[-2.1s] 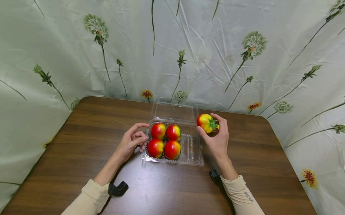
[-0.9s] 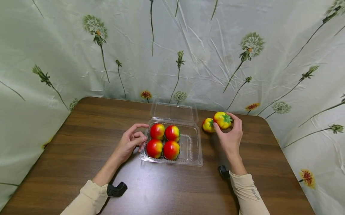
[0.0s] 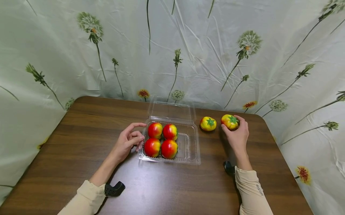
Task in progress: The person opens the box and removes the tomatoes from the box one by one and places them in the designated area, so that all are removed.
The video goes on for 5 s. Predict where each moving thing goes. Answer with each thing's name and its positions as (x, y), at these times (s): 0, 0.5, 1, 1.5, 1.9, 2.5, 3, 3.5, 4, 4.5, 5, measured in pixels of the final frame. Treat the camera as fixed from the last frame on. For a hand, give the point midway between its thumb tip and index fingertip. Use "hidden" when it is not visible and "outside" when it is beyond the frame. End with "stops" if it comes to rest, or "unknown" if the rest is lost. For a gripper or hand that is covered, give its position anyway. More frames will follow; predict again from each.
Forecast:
right hand: (228, 121) (228, 124) (228, 126) (227, 125) (228, 122) (230, 119) (227, 117) (215, 119) (203, 122) (190, 128) (179, 136)

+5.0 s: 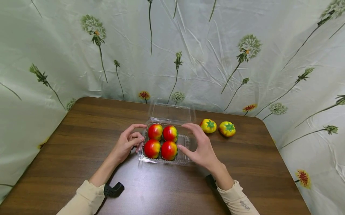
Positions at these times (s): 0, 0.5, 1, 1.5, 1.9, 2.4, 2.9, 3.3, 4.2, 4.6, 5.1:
red and yellow tomato: (169, 150) (169, 150) (169, 150) (169, 151) (170, 151) (172, 148) (176, 144) (180, 140) (185, 136) (187, 136) (192, 134)
right hand: (179, 137) (172, 144) (168, 149) (168, 151) (169, 150) (172, 147) (176, 143) (179, 140) (183, 135) (184, 135) (188, 132)

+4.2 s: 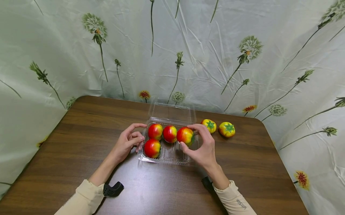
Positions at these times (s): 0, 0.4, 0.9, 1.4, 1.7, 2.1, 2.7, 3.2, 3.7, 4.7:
red and yellow tomato: (185, 136) (187, 136) (193, 134) (203, 130) (209, 128) (221, 125) (235, 125) (245, 125) (249, 129) (247, 133)
right hand: (184, 135) (184, 135) (189, 132) (199, 127) (206, 124) (218, 121) (233, 121) (244, 121) (247, 125) (246, 130)

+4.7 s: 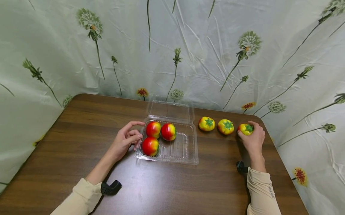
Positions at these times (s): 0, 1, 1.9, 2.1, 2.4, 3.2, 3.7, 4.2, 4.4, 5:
right hand: (244, 127) (242, 121) (232, 119) (229, 119) (224, 119) (212, 120) (200, 122) (190, 122) (186, 122) (171, 127)

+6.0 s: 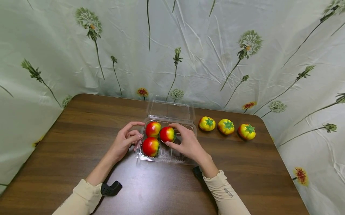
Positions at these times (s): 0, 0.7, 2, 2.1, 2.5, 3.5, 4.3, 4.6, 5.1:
red and yellow tomato: (168, 135) (168, 134) (173, 131) (174, 131) (174, 129) (199, 126) (208, 132) (207, 136) (207, 138)
right hand: (166, 135) (166, 134) (168, 131) (169, 130) (170, 129) (194, 126) (205, 132) (204, 135) (205, 138)

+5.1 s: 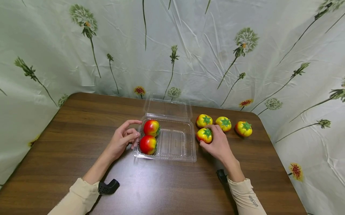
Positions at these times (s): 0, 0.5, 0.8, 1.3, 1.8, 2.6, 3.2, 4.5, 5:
right hand: (202, 135) (204, 136) (204, 135) (206, 132) (205, 131) (196, 132) (179, 132) (149, 140) (146, 144)

